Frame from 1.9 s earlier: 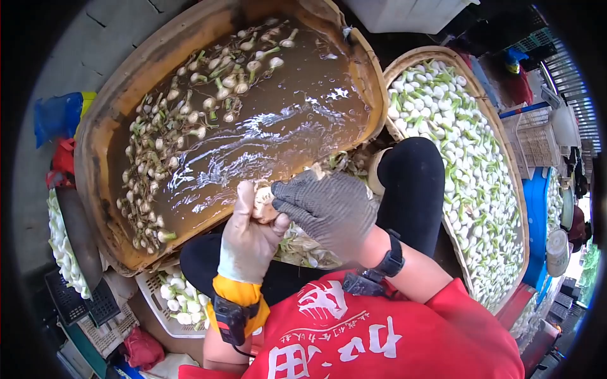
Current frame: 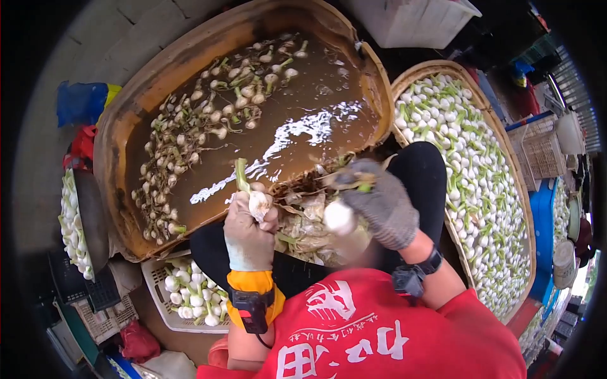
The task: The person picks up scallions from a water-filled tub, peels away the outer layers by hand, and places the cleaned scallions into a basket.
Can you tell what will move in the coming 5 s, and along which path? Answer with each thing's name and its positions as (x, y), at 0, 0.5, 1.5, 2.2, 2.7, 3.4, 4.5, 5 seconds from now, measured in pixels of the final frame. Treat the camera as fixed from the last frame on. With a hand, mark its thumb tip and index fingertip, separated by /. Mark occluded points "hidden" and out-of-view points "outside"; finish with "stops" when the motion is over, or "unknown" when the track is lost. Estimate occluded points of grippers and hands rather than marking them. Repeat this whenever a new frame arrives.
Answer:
scallion bulb with green stem: (175, 228) (185, 211) (231, 149) (310, 210) (329, 229) (459, 107) hidden hidden
scallion bulb with green stem: hidden hidden (193, 207) (193, 207) (193, 207) (193, 207) (287, 170) (305, 216)
left hand: (259, 198)/(274, 197) (183, 192)/(186, 184) (210, 143)/(248, 153) (288, 185)/(316, 189) (315, 207)/(330, 208) (296, 224)/(296, 218) (265, 151)/(299, 162) (317, 221)/(322, 195)
right hand: (346, 196)/(346, 178) (344, 187)/(347, 166) (274, 180)/(265, 166) (340, 159)/(342, 162) (325, 188)/(330, 188) (449, 118)/(462, 114) (310, 179)/(302, 167) (340, 176)/(342, 173)

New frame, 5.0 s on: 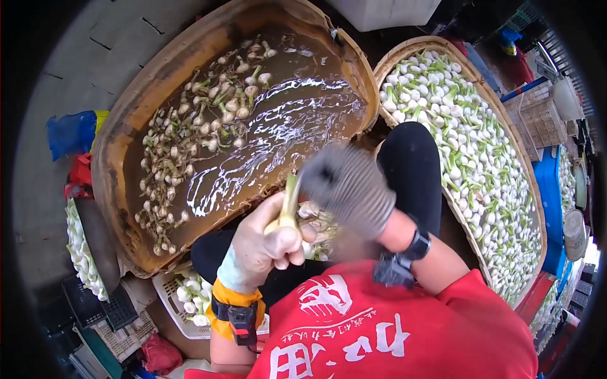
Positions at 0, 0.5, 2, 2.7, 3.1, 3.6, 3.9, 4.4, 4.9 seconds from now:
scallion bulb with green stem: (285, 220) (302, 254) hidden hidden hidden hidden hidden hidden hidden
scallion bulb with green stem: (183, 217) (183, 217) (225, 195) (265, 180) (278, 210) (300, 227) (315, 206) hidden hidden
scallion bulb with green stem: (239, 142) (239, 142) (239, 142) (239, 142) (239, 142) (239, 142) (239, 142) (239, 142) (269, 127)
small knife: (296, 192) hidden hidden hidden (292, 158) hidden hidden hidden hidden
left hand: (293, 226)/(302, 196) (287, 234)/(312, 237) (220, 176)/(228, 193) (247, 172)/(254, 161) (249, 199)/(283, 192) (286, 215)/(300, 208) (237, 205)/(255, 202) (240, 142)/(252, 155) (258, 116)/(273, 116)
right hand: (314, 175)/(317, 171) (295, 223)/(307, 206) (270, 189)/(269, 180) (288, 188)/(287, 186) (311, 149)/(313, 146) (292, 207)/(304, 199) (326, 188)/(325, 178) (311, 178)/(300, 164) (304, 186)/(304, 187)

